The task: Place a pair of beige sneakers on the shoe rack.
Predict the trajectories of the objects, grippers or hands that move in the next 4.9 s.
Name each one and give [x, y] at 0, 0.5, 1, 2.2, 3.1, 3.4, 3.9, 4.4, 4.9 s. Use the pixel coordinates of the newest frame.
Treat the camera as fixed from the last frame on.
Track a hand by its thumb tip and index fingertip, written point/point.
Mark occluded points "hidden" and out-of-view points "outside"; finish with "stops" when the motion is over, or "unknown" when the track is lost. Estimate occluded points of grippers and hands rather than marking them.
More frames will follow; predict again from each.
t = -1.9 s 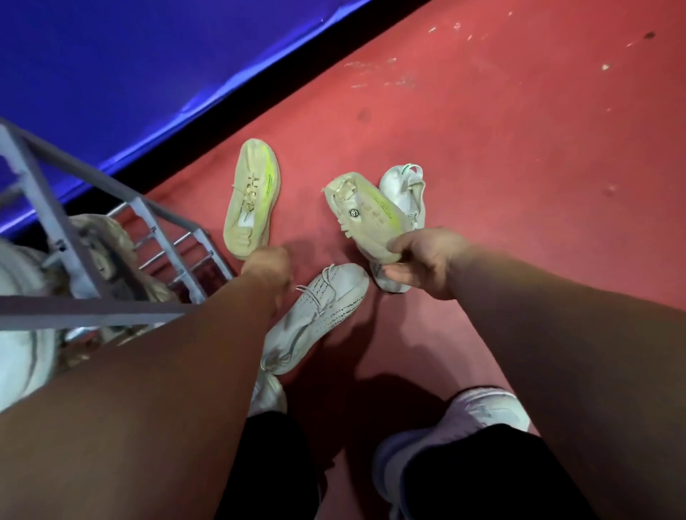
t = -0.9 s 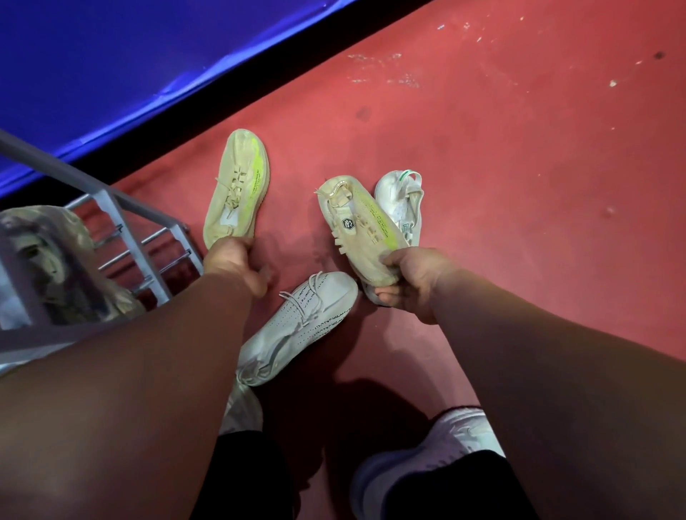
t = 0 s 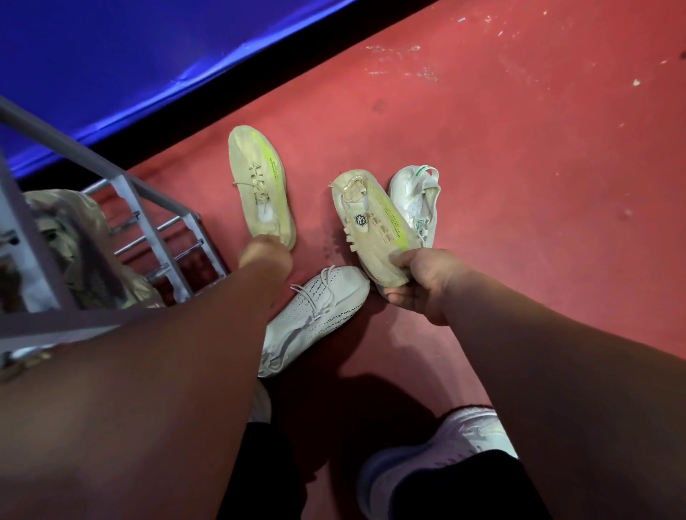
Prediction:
beige sneaker with lime stripe: [263, 188] [301, 224] [310, 231] [330, 242] [299, 193] [309, 207] [290, 222] [242, 355] hidden
beige sneaker with lime stripe: [374, 226] [375, 221] [372, 226] [383, 196] [381, 219] [384, 220] [372, 223] [418, 257] hidden
left hand: [275, 248]/[275, 244] [325, 243]/[325, 270] [321, 252]/[319, 259] [345, 263]/[348, 262] [304, 192]/[285, 190] [321, 193]/[311, 195] [286, 198]/[272, 196] [243, 268]/[231, 248] unknown
right hand: [387, 262]/[390, 268] [401, 254]/[405, 258] [387, 264]/[389, 270] [389, 230]/[396, 237] [393, 268]/[390, 258] [395, 272]/[393, 259] [383, 252]/[380, 250] [434, 295]/[417, 292] unknown

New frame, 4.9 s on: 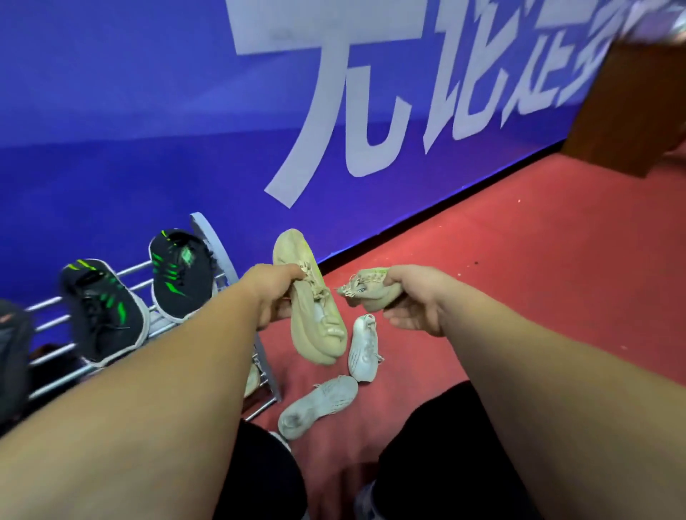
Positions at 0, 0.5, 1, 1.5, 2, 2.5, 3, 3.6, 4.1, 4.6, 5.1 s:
beige sneaker with lime stripe: [311, 298] [264, 264] [57, 484] outside outside outside outside outside [33, 516] outside outside
beige sneaker with lime stripe: [371, 288] [374, 302] [221, 403] [106, 502] [98, 477] [97, 467] [97, 467] [97, 467] [104, 468] [73, 477] [60, 480]
left hand: [303, 276]/[303, 281] [251, 233]/[257, 251] [78, 437]/[95, 453] outside outside outside outside/[13, 513] outside outside/[16, 514] outside outside
right hand: [384, 284]/[381, 293] [398, 277]/[393, 296] [232, 353]/[247, 379] [129, 473]/[137, 486] [109, 499]/[112, 489] [102, 489]/[111, 505] outside [63, 511]/[52, 513] [125, 470]/[142, 453] [105, 481]/[110, 453] [107, 512]/[133, 478]

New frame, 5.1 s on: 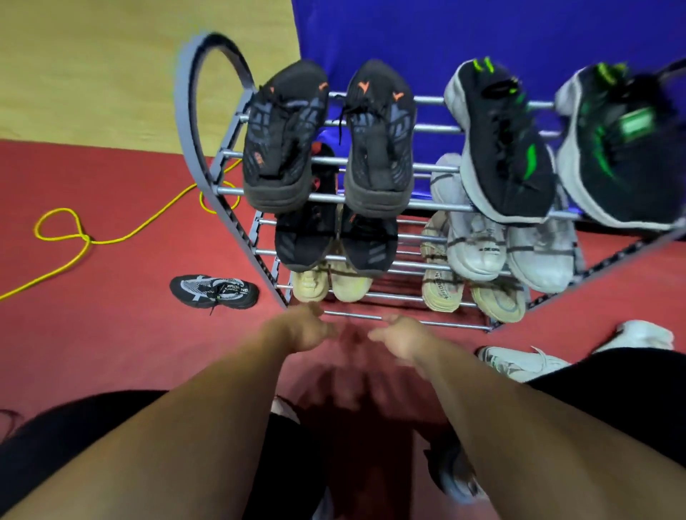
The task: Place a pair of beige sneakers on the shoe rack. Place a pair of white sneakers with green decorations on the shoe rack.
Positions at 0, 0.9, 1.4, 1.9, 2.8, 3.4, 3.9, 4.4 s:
white sneaker with green accents: [522, 363] [522, 363] [522, 363] [522, 363] [522, 363] [547, 381] [540, 392] [537, 398]
white sneaker with green accents: [637, 338] [637, 338] [637, 338] [637, 338] [637, 338] [623, 358] [628, 355] [630, 360]
left hand: [340, 325]/[320, 311] outside outside outside [593, 373]/[574, 362] [575, 372]/[564, 358] [565, 378]/[560, 366] [563, 380]/[553, 377]
right hand: [367, 333]/[381, 316] outside outside outside [649, 411]/[653, 412] [627, 387]/[613, 389] [616, 376]/[621, 388] [615, 388]/[620, 390]

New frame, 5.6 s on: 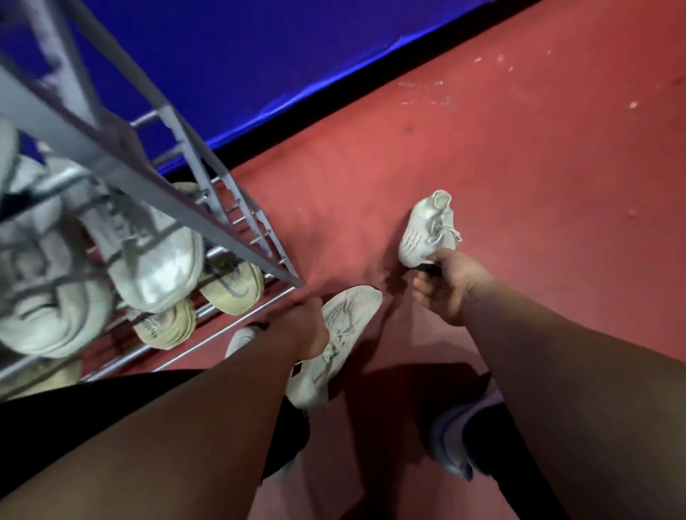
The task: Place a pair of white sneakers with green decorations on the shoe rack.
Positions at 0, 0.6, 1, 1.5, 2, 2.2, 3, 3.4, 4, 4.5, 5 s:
white sneaker with green accents: [332, 343] [303, 475] outside outside outside outside [180, 439] [180, 418] [209, 350] [192, 344] hidden
white sneaker with green accents: [428, 231] [424, 368] [371, 385] [261, 459] [191, 430] [218, 377] [248, 314] [249, 308] [249, 308] [249, 308] hidden
left hand: [316, 323]/[313, 311] [264, 442]/[276, 429] [192, 519]/[231, 466] outside outside outside/[119, 511] [164, 435]/[176, 421] [164, 415]/[174, 405] [171, 395]/[177, 394] [88, 446]/[95, 445] outside
right hand: [424, 259]/[416, 263] [448, 374]/[453, 412] [376, 394]/[372, 421] [219, 458]/[245, 457] [200, 415]/[208, 437] [240, 393]/[244, 402] [261, 331]/[258, 326] [237, 367]/[240, 380] [230, 358]/[234, 356] [194, 394]/[205, 389] outside

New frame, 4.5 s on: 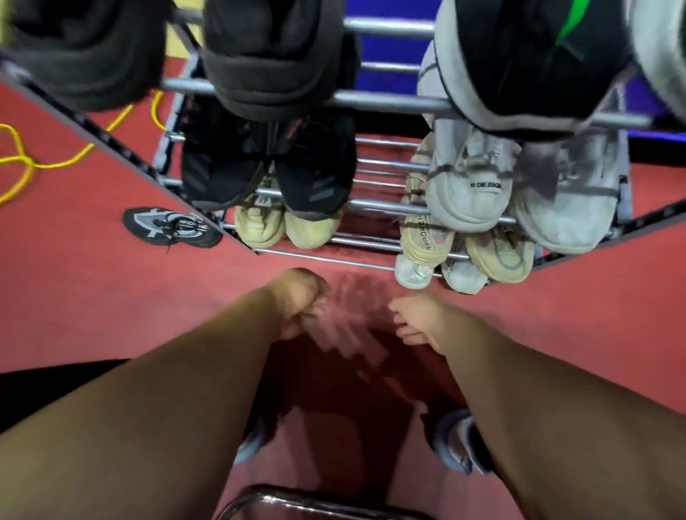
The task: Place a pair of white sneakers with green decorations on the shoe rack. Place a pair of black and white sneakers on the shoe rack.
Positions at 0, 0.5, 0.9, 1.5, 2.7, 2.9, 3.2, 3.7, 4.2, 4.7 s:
black and white sneaker: hidden hidden [60, 466] [60, 466] [112, 418] [115, 394] [136, 335] [153, 333] [144, 334] [150, 339]
black and white sneaker: [171, 227] [171, 227] [171, 227] [171, 227] [171, 227] [171, 227] [171, 227] [166, 227] [173, 271] [209, 320]
left hand: [322, 288]/[330, 292] [60, 299]/[77, 290] outside outside [150, 391]/[160, 392] [151, 382]/[166, 385] [150, 366]/[152, 362] [168, 356]/[167, 361] [149, 357]/[156, 359] [160, 363]/[171, 364]
right hand: [394, 309]/[391, 309] [226, 283]/[234, 294] outside [93, 323]/[89, 328] [161, 393]/[152, 396] [158, 380]/[162, 374] [166, 356]/[174, 354] [187, 255]/[187, 241] [168, 301]/[181, 307] [195, 343]/[210, 346]

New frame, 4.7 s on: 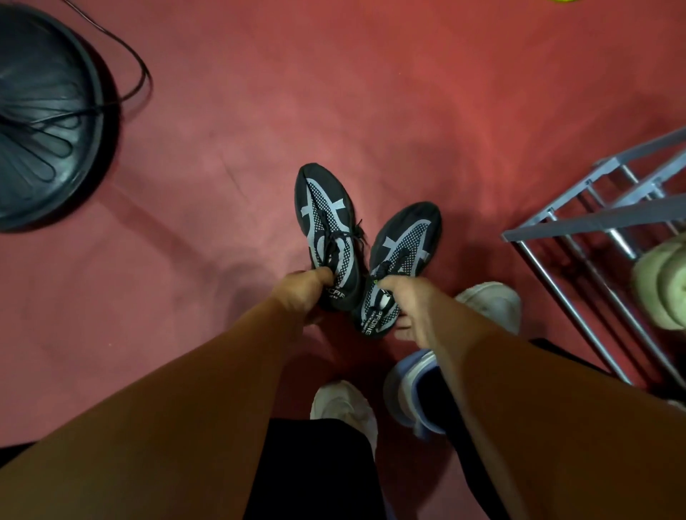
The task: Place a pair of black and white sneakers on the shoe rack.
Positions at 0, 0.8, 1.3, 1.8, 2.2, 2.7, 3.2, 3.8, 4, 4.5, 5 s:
black and white sneaker: [329, 234] [332, 246] hidden outside outside outside [615, 446] [599, 338] [598, 318] [574, 312] [591, 307]
black and white sneaker: [398, 266] [435, 320] outside outside outside outside outside [643, 440] [645, 426] [642, 428] [628, 424]
left hand: [335, 280]/[335, 283] [362, 285]/[381, 292] unknown
right hand: [377, 286]/[380, 295] [435, 341]/[434, 343] unknown

